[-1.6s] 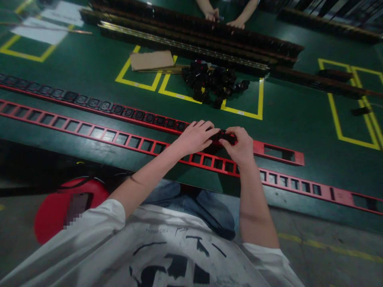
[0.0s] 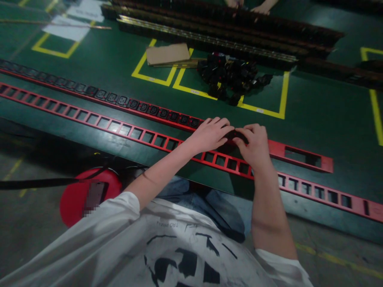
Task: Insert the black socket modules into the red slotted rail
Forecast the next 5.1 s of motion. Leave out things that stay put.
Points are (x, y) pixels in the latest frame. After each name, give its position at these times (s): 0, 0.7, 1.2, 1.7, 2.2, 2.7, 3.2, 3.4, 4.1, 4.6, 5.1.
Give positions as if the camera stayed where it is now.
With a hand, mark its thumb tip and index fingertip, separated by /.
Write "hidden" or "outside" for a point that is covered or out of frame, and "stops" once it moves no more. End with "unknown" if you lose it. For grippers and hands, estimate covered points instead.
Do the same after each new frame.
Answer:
red slotted rail with black sockets: (154, 113) (164, 117) stops
black socket module: hidden hidden hidden hidden (236, 105) (248, 111) (258, 132) (258, 133) (256, 135) (258, 137) (253, 138)
right hand: (233, 138)/(233, 131) (240, 138)/(240, 129) (252, 148)/(253, 136) (255, 137)/(258, 127) (235, 113)/(233, 99) (244, 117)/(244, 103) (252, 138)/(251, 122) (255, 139)/(254, 123) (253, 139)/(260, 140) (257, 143)/(253, 129) (251, 145)/(247, 134)

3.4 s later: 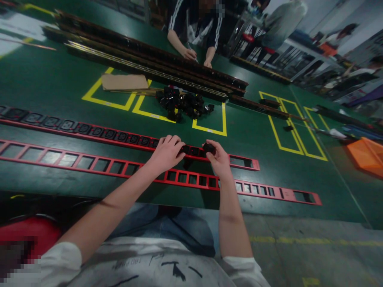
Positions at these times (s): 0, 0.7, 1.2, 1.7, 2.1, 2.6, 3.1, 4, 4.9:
right hand: (207, 153)/(204, 140) (205, 153)/(211, 153) (209, 156)/(204, 146) (205, 158)/(201, 149) (204, 157)/(199, 149) (203, 157)/(197, 147) (202, 156)/(199, 148) (211, 155)/(208, 152) (203, 154)/(200, 150)

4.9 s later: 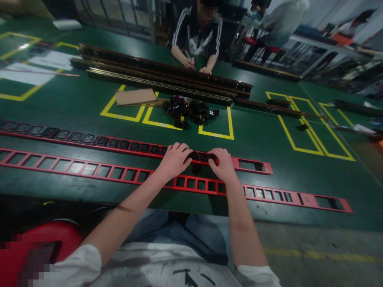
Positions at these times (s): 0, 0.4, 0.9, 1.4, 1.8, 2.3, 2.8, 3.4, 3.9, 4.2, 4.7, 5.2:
red slotted rail with black sockets: (134, 148) (134, 148) (134, 148) (134, 148) (134, 148) (136, 149) (141, 147) (154, 139) (155, 134) (158, 134) (158, 134) (161, 134)
black socket module: (211, 158) (212, 159) (211, 158) hidden hidden hidden hidden hidden hidden (263, 146) stops
left hand: (190, 158)/(192, 152) (191, 157)/(194, 149) (191, 162)/(193, 149) (219, 159)/(216, 151) (214, 163)/(211, 153) (116, 150)/(120, 135) (112, 149)/(112, 138) (165, 146)/(163, 136) (172, 151)/(174, 135) (157, 187)/(157, 171) (158, 187)/(154, 174) (159, 184)/(153, 170)
right hand: (211, 159)/(207, 155) (232, 156)/(228, 149) (210, 158)/(205, 153) (227, 159)/(222, 152) (214, 155)/(212, 151) (201, 163)/(203, 151) (208, 161)/(209, 150) (249, 156)/(249, 147) (250, 158)/(252, 147) (227, 188)/(226, 182) (245, 169)/(244, 168) (255, 152)/(259, 142)

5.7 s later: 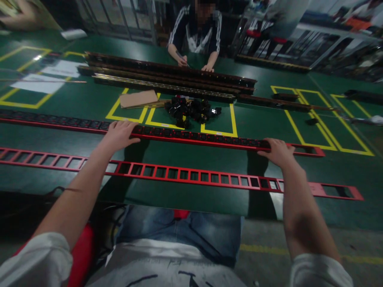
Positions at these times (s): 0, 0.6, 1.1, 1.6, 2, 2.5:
red slotted rail with black sockets: (163, 134) (161, 140) (158, 132) (157, 130) stops
black socket module: hidden hidden hidden hidden (189, 122) (134, 155)
left hand: (140, 137)/(138, 125) (130, 142)/(129, 131) (135, 134)/(134, 125) (169, 124)/(173, 117) (187, 123)/(192, 122) (131, 157)/(136, 151)
right hand: (257, 149)/(262, 141) (258, 152)/(260, 144) (255, 145)/(257, 137) (252, 142)/(255, 134) (246, 148)/(248, 137) (218, 183)/(217, 167)

